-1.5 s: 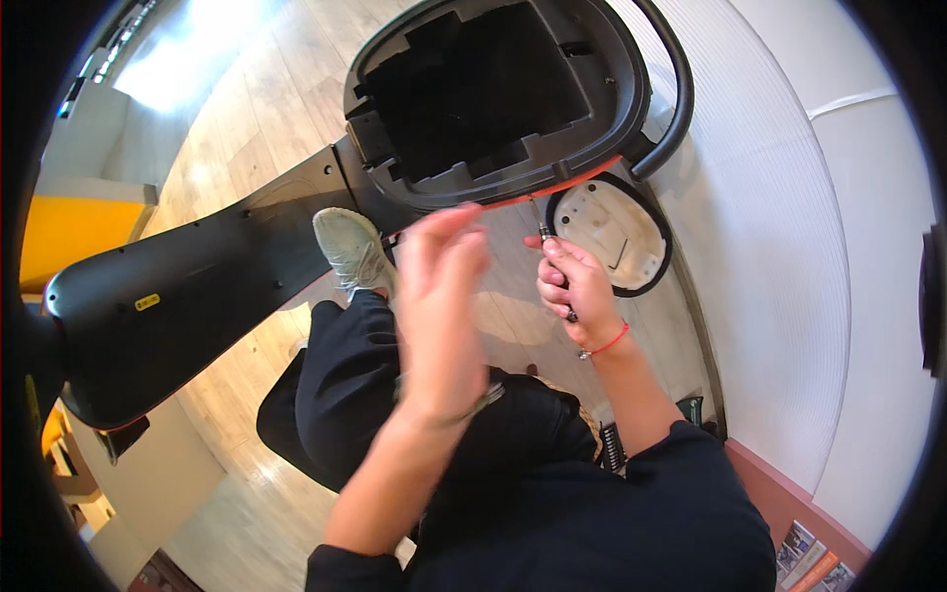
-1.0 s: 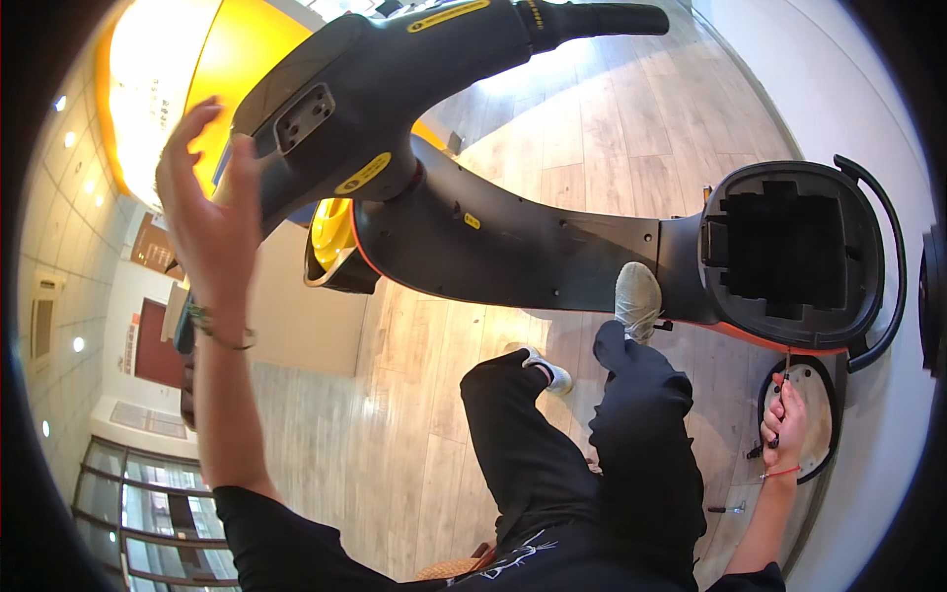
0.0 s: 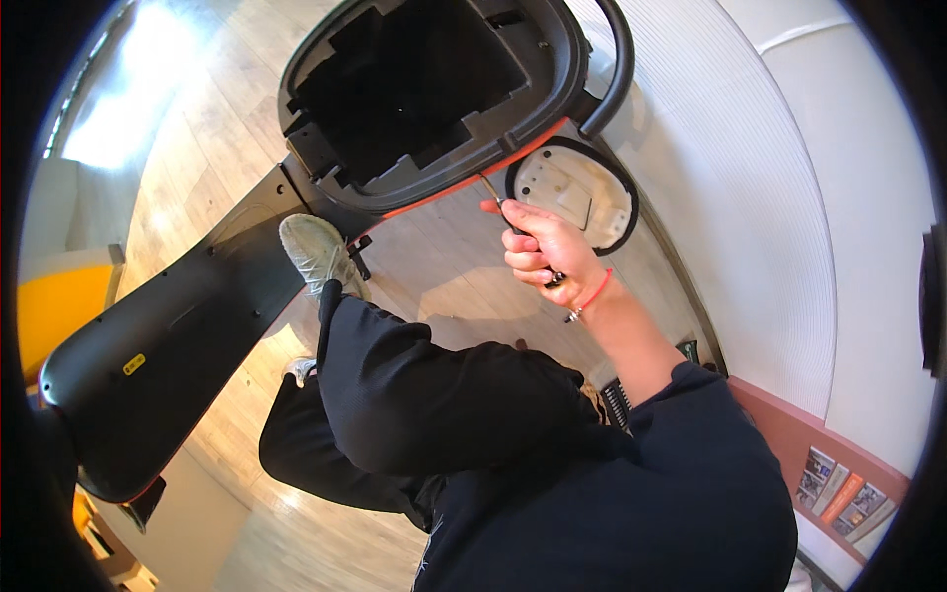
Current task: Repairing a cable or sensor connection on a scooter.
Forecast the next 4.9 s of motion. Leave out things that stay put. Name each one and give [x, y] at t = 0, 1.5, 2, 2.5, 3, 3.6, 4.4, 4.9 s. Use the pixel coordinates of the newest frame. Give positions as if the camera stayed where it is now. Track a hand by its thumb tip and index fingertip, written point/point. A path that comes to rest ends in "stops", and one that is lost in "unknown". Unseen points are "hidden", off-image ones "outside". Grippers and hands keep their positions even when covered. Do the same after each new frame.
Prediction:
black L-shaped socket wrench: [530, 247] [289, 505] [258, 503] [246, 516] [236, 534] [245, 545] [233, 539] [255, 510]
metal screwdriver bit: [490, 189] [205, 463] [266, 510] [302, 535] [298, 542] [314, 534] [314, 542] [310, 516]
left hand: [135, 398]/[127, 371] [308, 503]/[291, 465] [251, 501]/[263, 494] [238, 517]/[249, 507] [242, 533]/[235, 529] [260, 554]/[244, 544] [220, 545]/[265, 548] [239, 513]/[275, 512]
right hand: [507, 205]/[484, 212] [224, 473]/[228, 490] [278, 519]/[260, 516] [307, 536]/[287, 541] [312, 540]/[289, 544] [327, 535]/[301, 534] [330, 533]/[300, 534] [317, 535]/[304, 521]

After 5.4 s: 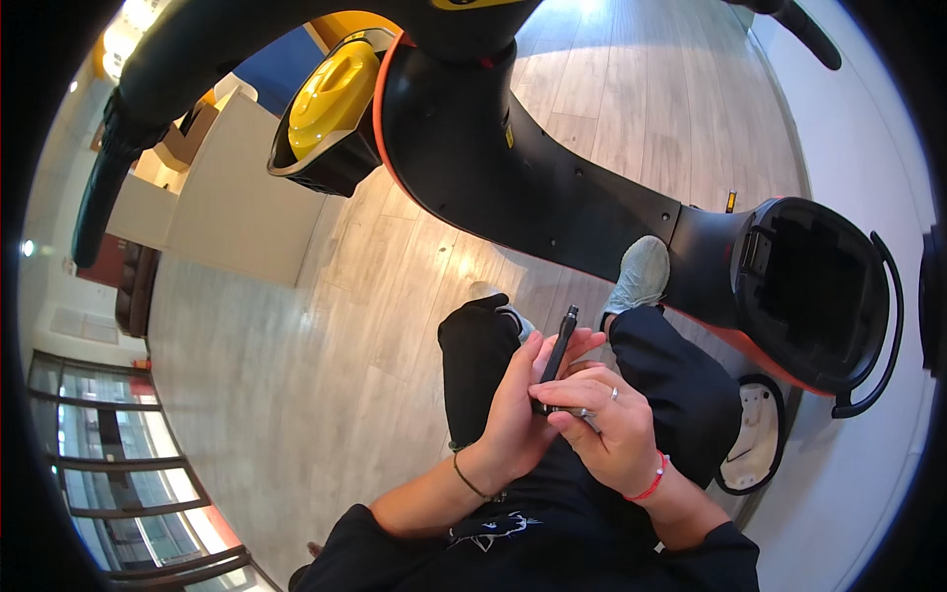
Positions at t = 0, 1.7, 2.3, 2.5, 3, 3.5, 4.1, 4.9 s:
black L-shaped socket wrench: [556, 360] [540, 425] [586, 404] [588, 407] [597, 416] [811, 452] [794, 351] [777, 328]
metal screwdriver bit: [574, 411] [523, 358] [533, 376] [524, 394] [531, 420] [783, 420] [774, 339] hidden
left hand: [527, 328]/[585, 336] [512, 340]/[544, 346] [525, 386]/[543, 359] [531, 404]/[531, 374] [540, 431]/[537, 418] [784, 429]/[774, 425] [743, 335]/[748, 339] [755, 327]/[759, 312]
right hand: [546, 416]/[549, 397] [554, 430]/[517, 349] [582, 379]/[558, 357] [578, 391]/[553, 375] [573, 418]/[556, 407] [783, 447]/[791, 422] [782, 342]/[785, 342] [764, 320]/[769, 322]

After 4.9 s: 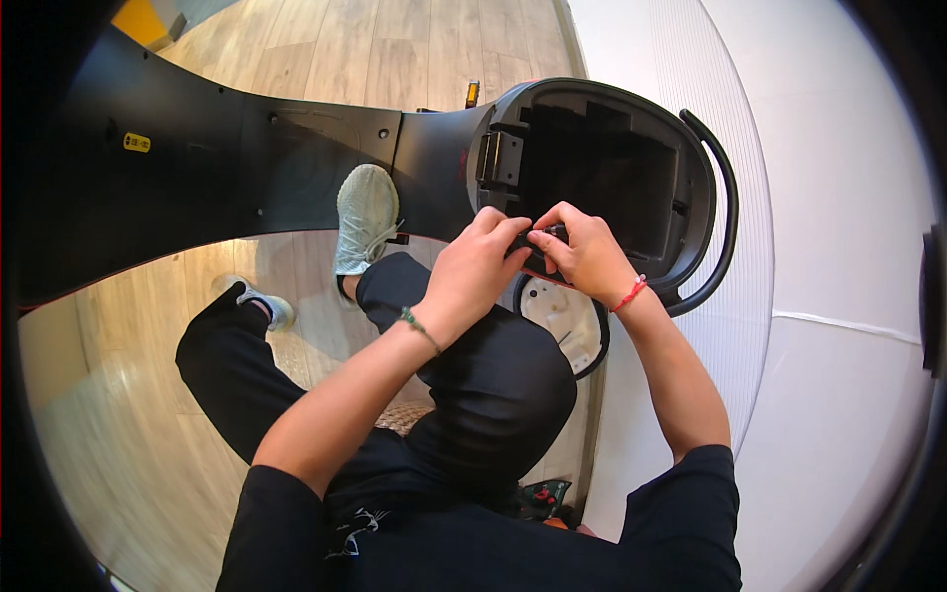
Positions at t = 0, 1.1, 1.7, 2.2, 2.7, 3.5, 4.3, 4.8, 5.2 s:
black L-shaped socket wrench: [553, 241] [464, 260] [74, 301] [66, 301] hidden [66, 159] [54, 307] hidden [52, 267]
left hand: [520, 249]/[522, 228] [381, 255]/[362, 244] [187, 380]/[177, 366] [215, 375]/[208, 365] stops
right hand: [532, 237]/[540, 236] [437, 227]/[430, 231] [51, 228]/[67, 244] [46, 210]/[56, 240] unknown

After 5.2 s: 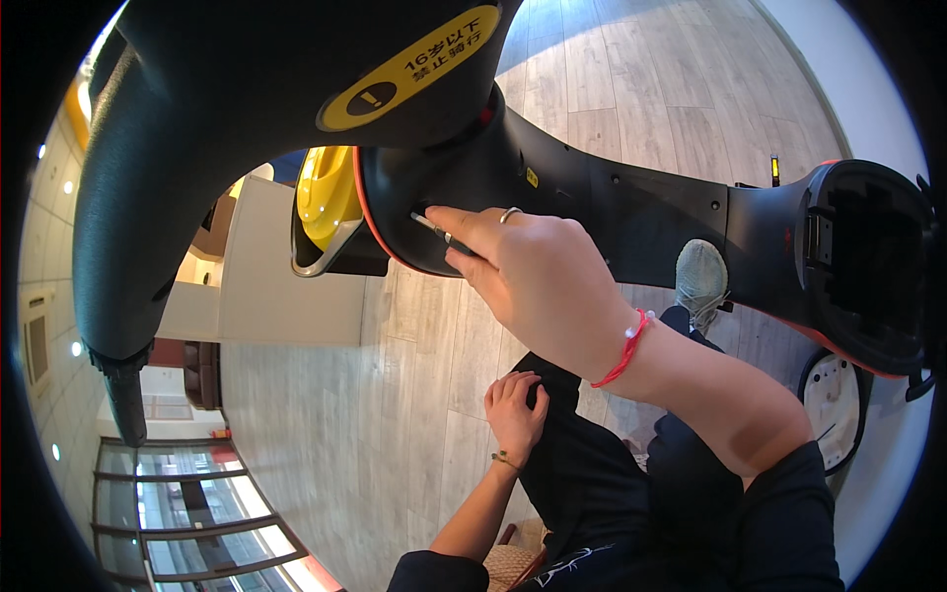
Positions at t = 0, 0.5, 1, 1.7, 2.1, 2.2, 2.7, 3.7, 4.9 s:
black L-shaped socket wrench: [473, 249] [492, 152] [483, 172] [433, 275] [489, 268] [502, 246] [503, 177] [433, 277] [482, 167]
metal screwdriver bit: [425, 222] [427, 216] [432, 211] [425, 216] [427, 206] [429, 202] [420, 221] [426, 213] [428, 220]
left hand: [540, 388]/[535, 380] [541, 387]/[536, 380] [463, 317]/[457, 289] [451, 259]/[449, 253] [518, 293]/[478, 256] [529, 284]/[481, 246] [482, 278]/[456, 243] [468, 232]/[465, 218] [424, 252]/[417, 220]
right hand: [462, 259]/[442, 216] [475, 245]/[463, 218] [476, 247]/[465, 230] [474, 226]/[483, 233] [472, 229]/[477, 201] [474, 233]/[475, 199] [467, 250]/[460, 217] [496, 224]/[498, 221] [472, 262]/[468, 222]

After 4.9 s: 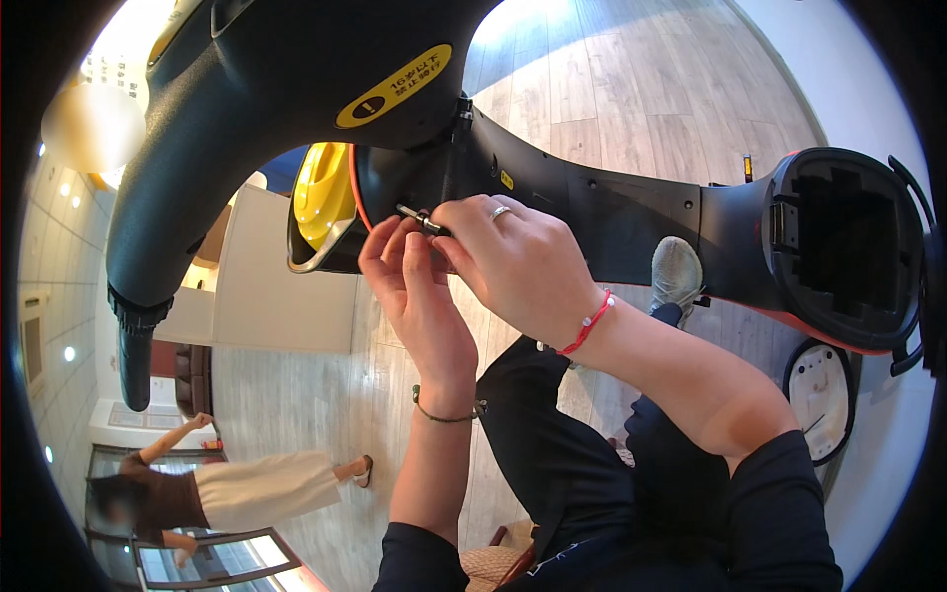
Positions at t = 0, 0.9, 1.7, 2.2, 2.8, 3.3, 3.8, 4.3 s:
black L-shaped socket wrench: [454, 166] [407, 273] [465, 167] [411, 260] [439, 272] [448, 225] [456, 154] [412, 241]
left hand: [406, 241]/[400, 215] [425, 251]/[418, 229] [476, 272]/[465, 239] [427, 242]/[422, 219] [435, 269]/[436, 230] [428, 284]/[451, 243] [403, 232]/[427, 211] [403, 217]/[428, 190]
right hand: [447, 249]/[442, 213] [450, 222]/[449, 212] [457, 224]/[442, 196] [458, 240]/[462, 231] [447, 216]/[444, 234] [443, 234]/[446, 223] [458, 240]/[439, 207] [447, 228]/[465, 221]

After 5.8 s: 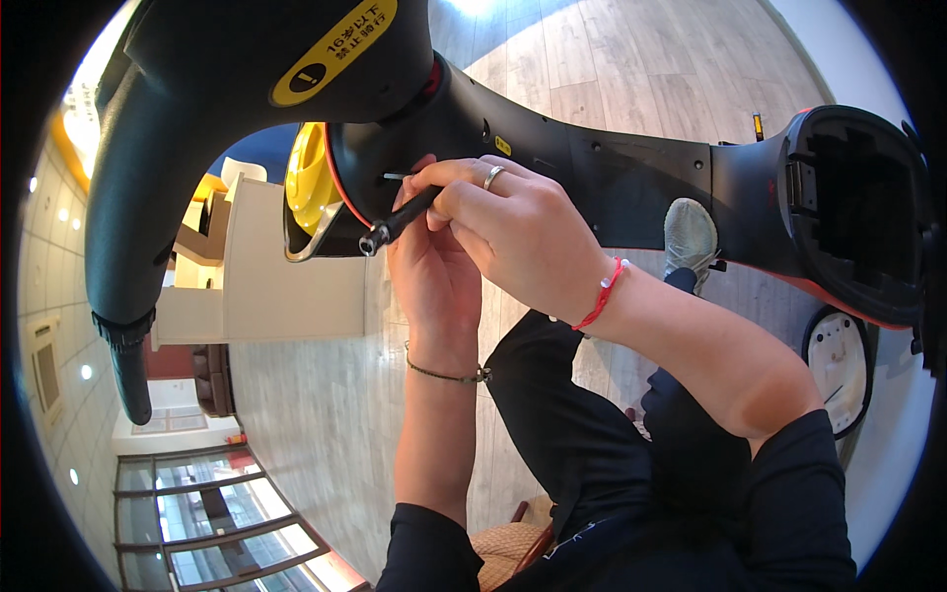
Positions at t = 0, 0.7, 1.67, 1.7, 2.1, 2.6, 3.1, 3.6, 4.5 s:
black L-shaped socket wrench: [405, 216] [426, 254] [439, 240] [439, 240] [472, 152] [461, 128] [444, 124] [456, 230] [452, 128]
left hand: [401, 195]/[425, 166] [395, 194]/[423, 160] [388, 194]/[410, 154] [386, 195]/[409, 154] [464, 295]/[474, 286] [523, 344]/[522, 344] [522, 341]/[521, 342] [520, 341]/[518, 342] [531, 339]/[527, 340]
right hand: [456, 221]/[451, 216] [453, 236]/[456, 240] [437, 184]/[442, 193] [433, 187]/[437, 197] [433, 191]/[440, 183] [449, 196]/[471, 151] [451, 204]/[453, 164] [444, 192]/[422, 172] [439, 210]/[433, 187]

